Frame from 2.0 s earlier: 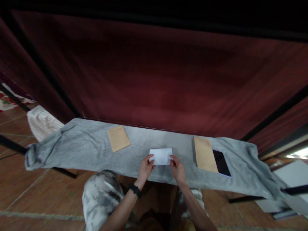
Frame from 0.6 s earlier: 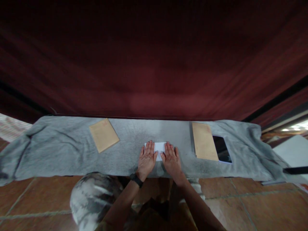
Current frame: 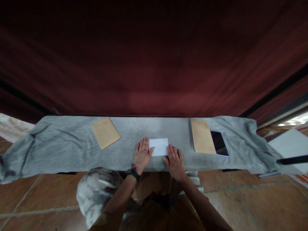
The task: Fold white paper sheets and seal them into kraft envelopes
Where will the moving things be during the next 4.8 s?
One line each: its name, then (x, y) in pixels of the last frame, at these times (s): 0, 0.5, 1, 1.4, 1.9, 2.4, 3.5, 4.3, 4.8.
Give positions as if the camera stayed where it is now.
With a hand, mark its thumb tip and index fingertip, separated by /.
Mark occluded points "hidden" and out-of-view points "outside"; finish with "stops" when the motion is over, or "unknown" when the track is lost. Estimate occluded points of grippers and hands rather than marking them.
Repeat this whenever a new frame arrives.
folded white paper sheet: (158, 147) (159, 147) (158, 149) (162, 142) (157, 146) (159, 148) (159, 146) (156, 148) (155, 149)
left hand: (152, 149)/(148, 140) (151, 144)/(151, 139) (152, 142)/(152, 141) (153, 145)/(154, 143) (147, 140)/(148, 137) (161, 152)/(158, 143) (156, 150)/(154, 141) (145, 150)/(143, 141) (107, 141)/(97, 141)
right hand: (165, 159)/(168, 147) (165, 158)/(168, 147) (164, 158)/(162, 147) (164, 146)/(161, 147) (166, 149)/(167, 152) (170, 149)/(170, 147) (159, 152)/(163, 143) (159, 152)/(162, 143) (160, 153)/(160, 144)

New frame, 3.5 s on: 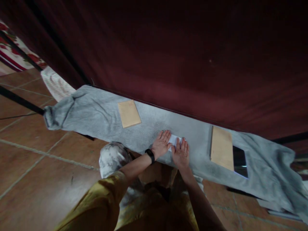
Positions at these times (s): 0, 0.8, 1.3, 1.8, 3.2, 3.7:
folded white paper sheet: (174, 141) (174, 141) (212, 149) stops
kraft paper envelope: (129, 114) (129, 114) (128, 113) (137, 122) (164, 138) (167, 143)
left hand: (171, 144)/(171, 135) (161, 140)/(161, 132) (130, 121)/(121, 118) (140, 131)/(135, 131) (172, 160)/(171, 154) (170, 157)/(181, 141)
right hand: (173, 147)/(179, 140) (173, 147)/(178, 139) (174, 148)/(176, 140) (173, 147)/(177, 139) (174, 146)/(173, 142) (180, 151)/(177, 148)

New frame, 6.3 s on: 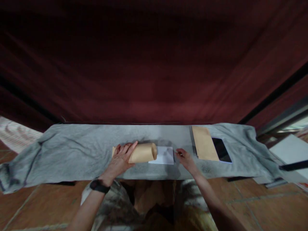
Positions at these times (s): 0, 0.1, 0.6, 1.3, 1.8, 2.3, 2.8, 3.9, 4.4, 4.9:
folded white paper sheet: (162, 155) (162, 155) (160, 155) (158, 156) (171, 149) (163, 155) (163, 153) hidden (171, 149) (175, 150)
kraft paper envelope: (135, 153) (134, 153) (132, 157) (131, 158) (132, 158) (132, 160) (139, 157) (152, 157) (153, 156) (156, 152)
left hand: (134, 161)/(138, 143) (131, 162)/(135, 144) (130, 166)/(133, 147) (130, 168)/(131, 148) (132, 169)/(132, 148) (134, 171)/(133, 149) (141, 169)/(140, 146) (152, 168)/(154, 147) (152, 167)/(156, 147) (154, 163)/(151, 146)
right hand: (174, 153)/(175, 153) (171, 154)/(174, 154) (170, 155)/(171, 151) (165, 153)/(167, 150) (180, 151)/(179, 149) (171, 153)/(170, 154) (168, 150)/(167, 151) unknown

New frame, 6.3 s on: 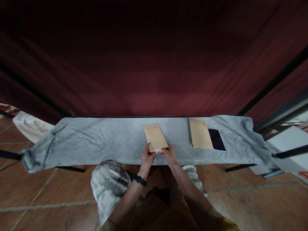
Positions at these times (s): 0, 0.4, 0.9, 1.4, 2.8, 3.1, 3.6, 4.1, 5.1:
left hand: (156, 153)/(151, 144) (154, 153)/(149, 144) (151, 150)/(144, 143) (157, 144)/(158, 136) (159, 153)/(161, 144) (158, 159)/(162, 149) (158, 158)/(160, 150) (154, 154)/(157, 150) (159, 158)/(157, 147)
right hand: (161, 148)/(163, 146) (162, 149)/(163, 147) (165, 150)/(162, 144) (162, 152)/(157, 147) (162, 144)/(158, 140) (155, 137)/(154, 132) (157, 142)/(156, 136) (163, 152)/(159, 149) (161, 161)/(156, 152)

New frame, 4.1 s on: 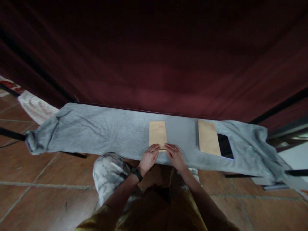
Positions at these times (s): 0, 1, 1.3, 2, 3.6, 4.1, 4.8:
kraft paper envelope: (158, 135) (158, 135) (157, 135) (158, 135) (169, 133) (163, 136) (162, 135)
left hand: (158, 152)/(162, 149) (164, 157)/(162, 145) (168, 143)/(165, 134) (165, 142)/(164, 134) (164, 145)/(158, 138) (156, 149)/(156, 140) (168, 132)/(165, 125)
right hand: (168, 151)/(164, 147) (165, 160)/(161, 151) (163, 161)/(161, 152) (162, 159)/(160, 151) (169, 144)/(166, 146) (169, 152)/(164, 153) (165, 156)/(165, 146)

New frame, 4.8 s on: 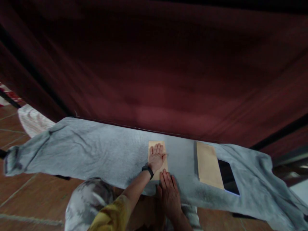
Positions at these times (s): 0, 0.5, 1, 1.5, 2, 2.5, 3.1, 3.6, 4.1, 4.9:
left hand: (165, 155)/(163, 146) (168, 157)/(167, 148) (167, 168)/(168, 157) (161, 196)/(166, 178) (157, 201)/(163, 181) (157, 200)/(163, 182) (163, 183)/(165, 169) (169, 159)/(166, 148) (168, 174)/(169, 162) (156, 185)/(161, 176)
right hand: (160, 186)/(160, 174) (160, 186)/(160, 174) (162, 186)/(161, 176) (167, 192)/(162, 182) (159, 167)/(156, 159) (159, 160)/(159, 151) (163, 193)/(164, 179) (164, 192)/(163, 178) (164, 192)/(164, 180) (167, 189)/(168, 177)

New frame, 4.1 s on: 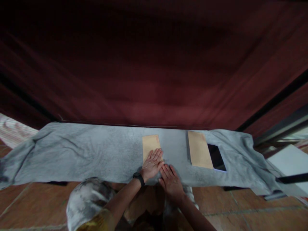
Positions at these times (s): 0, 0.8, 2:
left hand: (163, 163)/(164, 153) (153, 175)/(156, 166) (155, 165)/(153, 169)

